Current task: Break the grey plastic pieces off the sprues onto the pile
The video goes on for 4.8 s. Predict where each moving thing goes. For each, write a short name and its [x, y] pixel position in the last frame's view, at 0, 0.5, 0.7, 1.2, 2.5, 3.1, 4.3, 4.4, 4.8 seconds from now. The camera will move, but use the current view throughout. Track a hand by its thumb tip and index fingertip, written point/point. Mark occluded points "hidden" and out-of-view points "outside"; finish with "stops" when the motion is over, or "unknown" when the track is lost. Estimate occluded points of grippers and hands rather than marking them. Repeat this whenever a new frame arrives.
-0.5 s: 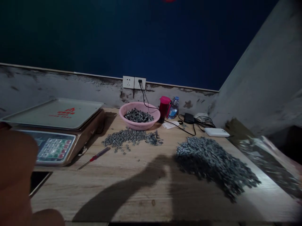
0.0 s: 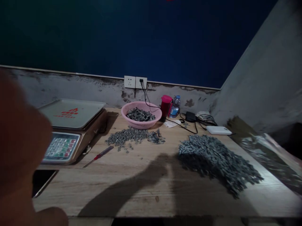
grey plastic piece: hidden hidden [160, 142] [158, 145] [160, 149] stops

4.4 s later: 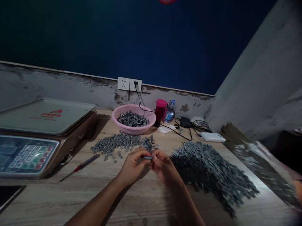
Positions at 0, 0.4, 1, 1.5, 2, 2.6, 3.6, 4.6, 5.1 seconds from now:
left hand: [149, 159]/[150, 158] [149, 160]/[152, 159] [148, 162]/[149, 161] [146, 158]/[146, 157] [147, 156]/[145, 154] [148, 157]/[146, 151] [148, 159]/[146, 153] [148, 162]/[153, 155] [148, 156]/[146, 153]
right hand: [154, 158]/[153, 157] [151, 159]/[153, 159] [147, 162]/[150, 161] [149, 157]/[148, 159] [152, 154]/[150, 155] [151, 157]/[152, 156] [148, 159]/[149, 158] [151, 162]/[149, 162] [147, 160]/[148, 160]

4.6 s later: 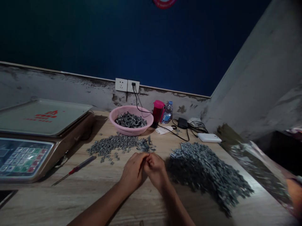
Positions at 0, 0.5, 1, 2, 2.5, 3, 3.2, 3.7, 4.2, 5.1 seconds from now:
left hand: [145, 163]/[150, 156] [145, 157]/[143, 154] [146, 162]/[149, 161] [142, 160]/[146, 159] [144, 159]/[145, 156] [145, 162]/[147, 160] [147, 167]/[150, 167] [122, 166]/[127, 166] [110, 163]/[113, 163] [107, 166]/[113, 167]
right hand: [148, 163]/[146, 163] [144, 161]/[146, 161] [148, 161]/[148, 162] [146, 159]/[149, 158] [147, 158]/[148, 158] [147, 160]/[149, 158] [149, 163]/[151, 162] [185, 162]/[184, 160] [145, 153]/[144, 153] [149, 152]/[149, 156]

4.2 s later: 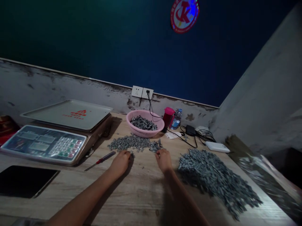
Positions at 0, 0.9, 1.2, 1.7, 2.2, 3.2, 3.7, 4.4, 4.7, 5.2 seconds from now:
left hand: [128, 159]/[130, 160] [127, 161]/[132, 162] [127, 160]/[131, 163] [158, 149]/[155, 148] [161, 153]/[157, 151] [165, 157]/[161, 149] [165, 158]/[164, 151] [163, 156]/[164, 154] [166, 160]/[166, 157] [166, 162]/[167, 161]
right hand: [157, 154]/[156, 154] [163, 153]/[162, 157] [161, 154]/[160, 157] [161, 154]/[160, 155] [163, 153]/[163, 154] [163, 155]/[166, 153] [163, 157]/[163, 157] [170, 153]/[166, 152] [170, 157]/[168, 158] [166, 161]/[167, 162]

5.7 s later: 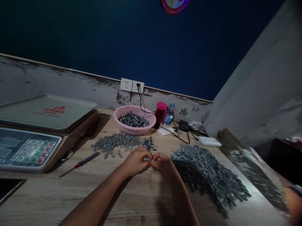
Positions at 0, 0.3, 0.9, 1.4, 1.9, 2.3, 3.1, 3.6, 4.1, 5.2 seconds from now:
grey plastic piece: [147, 159] [148, 157] [149, 153] [152, 155] [153, 151] [152, 153] [153, 155] [152, 155] hidden [150, 158]
left hand: [149, 161]/[150, 162] [149, 160]/[149, 160] [150, 153]/[147, 146] [153, 156]/[150, 157] [149, 156]/[149, 150] [148, 159]/[153, 154] [150, 158]/[154, 157] [149, 157]/[153, 154] [151, 159]/[155, 156] [152, 160]/[154, 158]
right hand: [151, 161]/[153, 160] [151, 160]/[150, 162] [153, 154]/[151, 153] [153, 153]/[152, 152] [154, 155]/[155, 149] [152, 159]/[151, 149] [150, 158]/[153, 149] stops

